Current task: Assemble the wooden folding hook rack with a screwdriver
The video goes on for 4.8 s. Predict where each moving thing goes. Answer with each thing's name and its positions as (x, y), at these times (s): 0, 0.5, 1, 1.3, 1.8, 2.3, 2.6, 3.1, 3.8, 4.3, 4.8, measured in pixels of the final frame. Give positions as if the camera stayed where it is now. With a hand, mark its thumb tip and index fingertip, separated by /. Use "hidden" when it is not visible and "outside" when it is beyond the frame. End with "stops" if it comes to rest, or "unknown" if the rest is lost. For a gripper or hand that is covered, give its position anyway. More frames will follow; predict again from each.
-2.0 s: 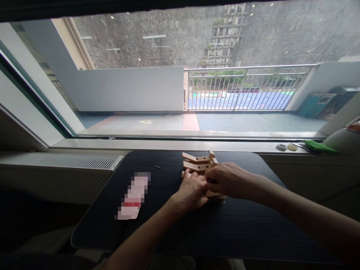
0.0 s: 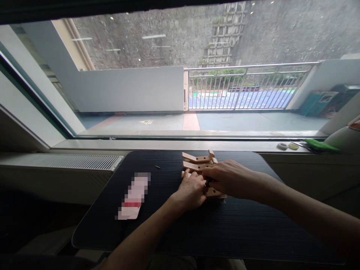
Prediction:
small black-handled screwdriver: (207, 182) (210, 182) (207, 184) (209, 186) (208, 186) (207, 185) (209, 183) (211, 178) (207, 166) (207, 160) (208, 160)
left hand: (208, 194)/(209, 188) (209, 194)/(211, 187) (212, 194)/(210, 189) (208, 196)/(210, 191) (209, 194)/(211, 189) (209, 194)/(209, 188) (207, 194)/(209, 188) (196, 196)/(198, 191) (209, 206)/(209, 197) (201, 175)/(201, 173) (206, 178)/(206, 177)
right hand: (210, 186)/(206, 185) (213, 186)/(209, 184) (212, 185)/(213, 189) (212, 187)/(210, 188) (208, 186)/(210, 188) (213, 187)/(211, 189) (208, 182)/(208, 182) (209, 180)/(211, 181) (205, 167)/(205, 166) (205, 160)/(203, 160) (206, 159)/(203, 161)

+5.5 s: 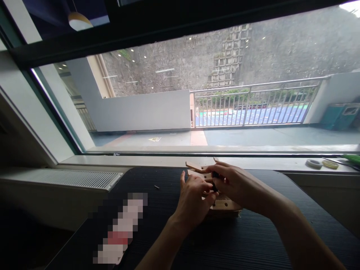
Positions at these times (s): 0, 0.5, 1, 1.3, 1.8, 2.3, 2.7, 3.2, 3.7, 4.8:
left hand: (216, 194)/(215, 193) (216, 195)/(218, 197) (216, 195)/(217, 198) (218, 209)/(215, 204) (219, 207)/(215, 202) (218, 210)/(215, 204) (218, 210)/(215, 205) (217, 210)/(216, 203) (218, 210)/(215, 203) (215, 204)/(212, 198)
right hand: (215, 179)/(204, 177) (217, 178)/(206, 174) (218, 180)/(208, 174) (220, 176)/(211, 174) (216, 177)/(209, 173) (220, 176)/(211, 175) (216, 178)/(210, 173) (219, 176)/(209, 174) (213, 176)/(214, 178) (216, 175)/(209, 174)

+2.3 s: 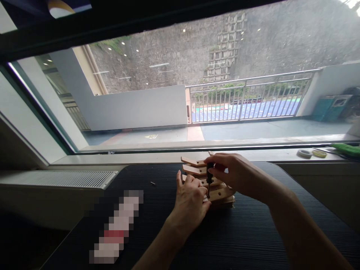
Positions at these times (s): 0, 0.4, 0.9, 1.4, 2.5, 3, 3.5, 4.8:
left hand: (212, 202)/(210, 196) (212, 202)/(210, 197) (211, 202)/(210, 195) (212, 202)/(209, 195) (209, 196)/(206, 191) (211, 195)/(211, 189) (210, 194)/(208, 191) (208, 196)/(207, 191)
right hand: (213, 168)/(204, 168) (208, 170)/(203, 166) (212, 168)/(202, 167) (206, 169)/(208, 171) (209, 168)/(203, 167) (210, 168)/(199, 167) (209, 168)/(198, 165) (204, 168)/(199, 159)

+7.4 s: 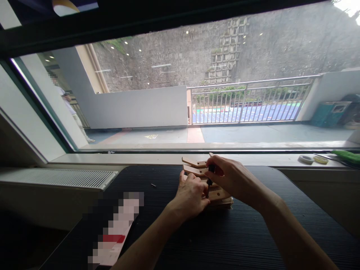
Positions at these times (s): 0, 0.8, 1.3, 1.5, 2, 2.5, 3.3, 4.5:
right hand: (206, 173)/(207, 170) (206, 173)/(202, 168) (205, 172)/(205, 169) (207, 174)/(199, 167) (207, 172)/(205, 169) (208, 174)/(200, 169) (207, 176)/(200, 171) (208, 173)/(204, 169)

